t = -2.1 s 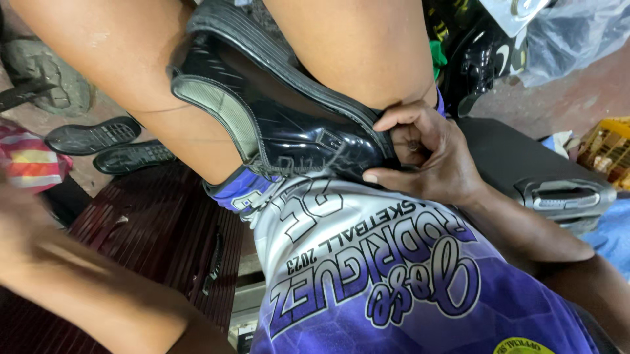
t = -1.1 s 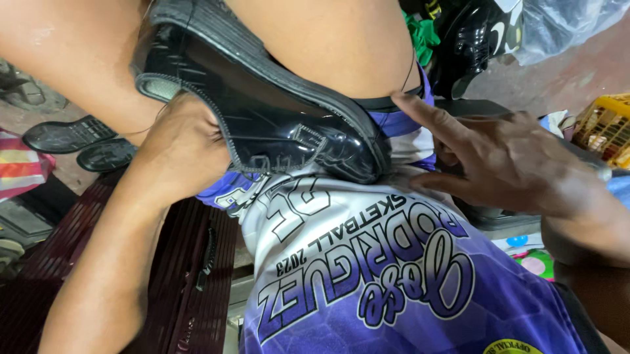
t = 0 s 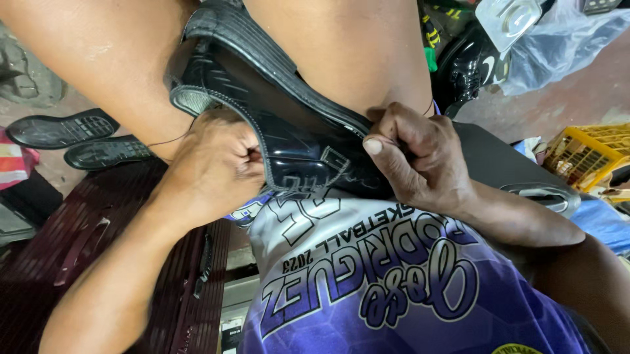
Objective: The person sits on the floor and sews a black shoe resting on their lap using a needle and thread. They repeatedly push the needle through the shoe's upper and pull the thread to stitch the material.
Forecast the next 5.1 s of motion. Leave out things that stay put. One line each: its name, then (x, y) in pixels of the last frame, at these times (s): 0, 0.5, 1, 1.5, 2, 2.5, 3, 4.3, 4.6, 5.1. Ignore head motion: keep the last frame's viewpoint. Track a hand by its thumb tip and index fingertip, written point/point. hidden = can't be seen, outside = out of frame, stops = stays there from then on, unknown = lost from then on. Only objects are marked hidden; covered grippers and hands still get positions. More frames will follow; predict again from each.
glossy black shoe: (285, 120) (285, 110) (267, 97) (270, 98) (272, 98) (283, 119) (279, 115) (294, 106) (295, 105) (287, 108)
stitching awl needle: hidden (468, 81) (372, 147) (359, 142) (367, 149) (374, 155) (364, 163) (386, 140) (387, 142) (384, 146)
black thread: (165, 142) (419, 101) (402, 107) (402, 107) (402, 107) (402, 107) (402, 107) (152, 125) (197, 180) (413, 96)
left hand: (261, 163)/(263, 159) (293, 145)/(273, 140) (282, 167)/(292, 137) (290, 177)/(305, 160) (289, 177)/(301, 156) (293, 189)/(310, 149) (295, 196)/(311, 158) (225, 178)/(206, 144) (182, 185)/(176, 185) (267, 125)/(258, 127)
right hand: (371, 143)/(391, 156) (470, 102)/(443, 95) (403, 154)/(378, 139) (393, 165)/(372, 141) (381, 160)/(367, 135) (402, 163)/(393, 154) (390, 163)/(386, 163) (388, 150)/(402, 140) (394, 153)/(402, 139) (394, 157)/(401, 142)

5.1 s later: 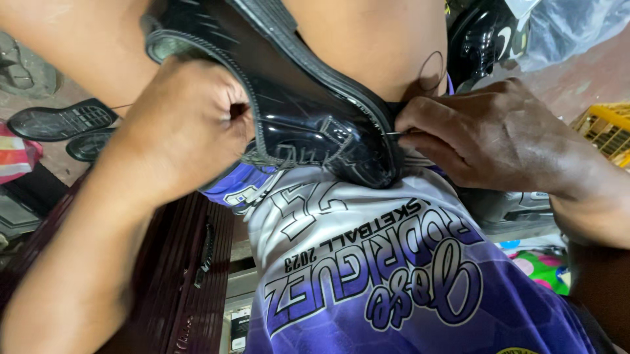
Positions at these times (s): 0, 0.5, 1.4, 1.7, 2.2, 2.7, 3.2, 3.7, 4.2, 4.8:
glossy black shoe: (283, 90) (279, 97) (275, 102) (273, 101) (273, 101) (276, 100) (274, 103) (262, 101) (327, 93) (312, 92)
black thread: (431, 71) (431, 76) (429, 76) (428, 76) (427, 77) (426, 75) (436, 76) (433, 73) (431, 118) (443, 136)
left hand: (262, 110)/(251, 114) (314, 124)/(310, 121) (316, 128)/(314, 122) (320, 130)/(318, 122) (329, 134)/(328, 125) (348, 123)/(348, 111) (364, 116)/(364, 102) (274, 137)/(273, 120) (371, 159)/(359, 141) (421, 125)/(421, 122)
right hand: (407, 145)/(415, 129) (406, 145)/(406, 130) (410, 143)/(404, 131) (402, 147)/(406, 134) (396, 147)/(407, 137) (417, 134)/(422, 127) (410, 144)/(458, 112) (443, 132)/(516, 100) (454, 150)/(540, 116) (441, 195)/(454, 127)

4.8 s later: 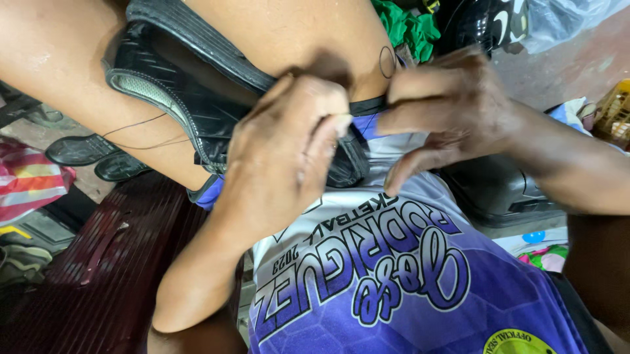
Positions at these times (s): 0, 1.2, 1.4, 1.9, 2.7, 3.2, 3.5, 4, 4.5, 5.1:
glossy black shoe: (228, 98) (210, 102) (212, 104) (223, 102) (209, 103) (219, 99) (217, 106) (234, 97) (229, 103) (195, 101)
stitching awl needle: hidden hidden hidden (414, 124) (380, 123) (364, 123) (362, 120) hidden hidden hidden
black thread: (369, 126) (367, 167) (365, 169) (368, 121) (337, 130) (111, 138) (72, 124) (383, 128) (355, 138) (96, 120)
left hand: (338, 118)/(333, 115) (363, 181)/(321, 17) (358, 183)/(312, 29) (157, 133)/(147, 111) (179, 148)/(156, 146) outside (194, 125)/(189, 119) (238, 121)/(237, 94) (223, 137)/(234, 114) (235, 140)/(239, 109)
right hand: (387, 183)/(391, 117) (546, 15)/outside (424, 130)/(402, 105) (409, 147)/(394, 87) (323, 171)/(323, 109) (325, 159)/(326, 107) (323, 157)/(323, 102) (384, 167)/(366, 76) (354, 129)/(378, 127) (294, 113)/(329, 130)

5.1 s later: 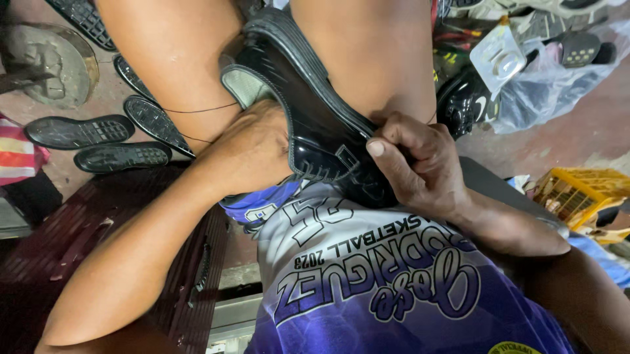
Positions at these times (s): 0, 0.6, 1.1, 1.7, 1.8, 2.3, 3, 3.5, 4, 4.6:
glossy black shoe: (310, 116) (314, 119) (301, 109) (302, 108) (300, 108) (297, 109) (291, 113) (293, 112) (311, 110) (333, 104)
stitching awl needle: hidden (477, 91) (375, 156) (370, 151) (370, 152) (369, 155) (363, 160) (354, 163) (358, 156) (406, 145)
black thread: (197, 109) (424, 112) (414, 115) (414, 115) (414, 115) (414, 115) (414, 115) (414, 115) (349, 124) (253, 138)
left hand: (309, 153)/(315, 128) (333, 156)/(334, 137) (307, 167)/(321, 153) (308, 170)/(319, 155) (309, 172)/(320, 156) (303, 177)/(317, 158) (300, 188)/(315, 154) (302, 189)/(311, 152) (329, 170)/(332, 148) (243, 167)/(207, 115)
right hand: (373, 142)/(394, 161) (480, 108)/(440, 111) (402, 172)/(381, 149) (397, 172)/(383, 144) (391, 169)/(381, 145) (401, 169)/(385, 153) (393, 164)/(386, 158) (381, 164)/(377, 159) (366, 161)/(372, 154) (418, 154)/(430, 139)

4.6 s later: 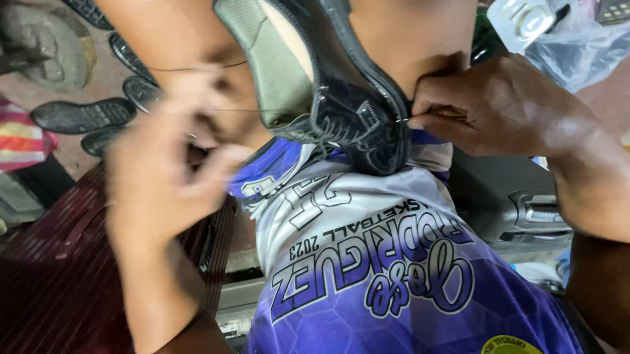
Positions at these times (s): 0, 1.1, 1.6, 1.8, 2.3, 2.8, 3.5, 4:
glossy black shoe: (325, 74) (301, 81) (294, 78) (292, 79) (301, 77) (303, 76) (292, 80) (332, 69)
stitching awl needle: (408, 120) (386, 131) (383, 130) (383, 130) (387, 129) (393, 127) (437, 114) (472, 119)
black thread: (236, 110) (184, 76) (183, 74) (183, 74) (186, 76) (189, 76) (396, 128) (414, 128)
left hand: (229, 143)/(187, 85) (314, 121)/(322, 101) (344, 125)/(351, 104) (346, 123)/(353, 104) (345, 125)/(354, 106) (345, 127)/(355, 111) (318, 120)/(327, 101) (390, 154)/(379, 128)
right hand: (420, 129)/(434, 112) (400, 137)/(407, 127) (393, 138)/(401, 127) (392, 139)/(400, 126) (395, 133)/(404, 125) (411, 134)/(418, 118) (418, 134)/(481, 105) (439, 145)/(509, 124)

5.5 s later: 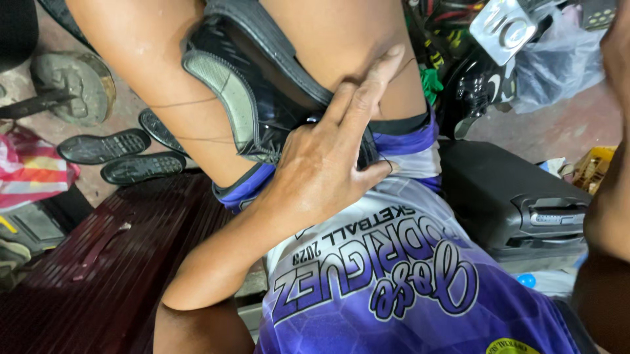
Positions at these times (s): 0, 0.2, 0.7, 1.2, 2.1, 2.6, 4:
glossy black shoe: (276, 93) (275, 90) (289, 88) (289, 88) (290, 90) stops
stitching awl needle: hidden hidden (437, 133) (487, 124) (407, 150) (394, 142) (436, 114)
black thread: (388, 162) (390, 159) (401, 100) (398, 101) (399, 127) (183, 99) (190, 91)
left hand: (393, 175)/(387, 48) (391, 169)/(383, 45) (234, 127)/(220, 98) (232, 136)/(230, 121) (184, 125)/(201, 125) (87, 137)/(74, 149) (287, 131)/(294, 104)
right hand: (595, 46)/(583, 22) (456, 141)/(435, 118) (425, 142)/(419, 106) (468, 103)/(469, 98) (376, 194)/(376, 121) (349, 169)/(366, 117) (405, 127)/(412, 133)

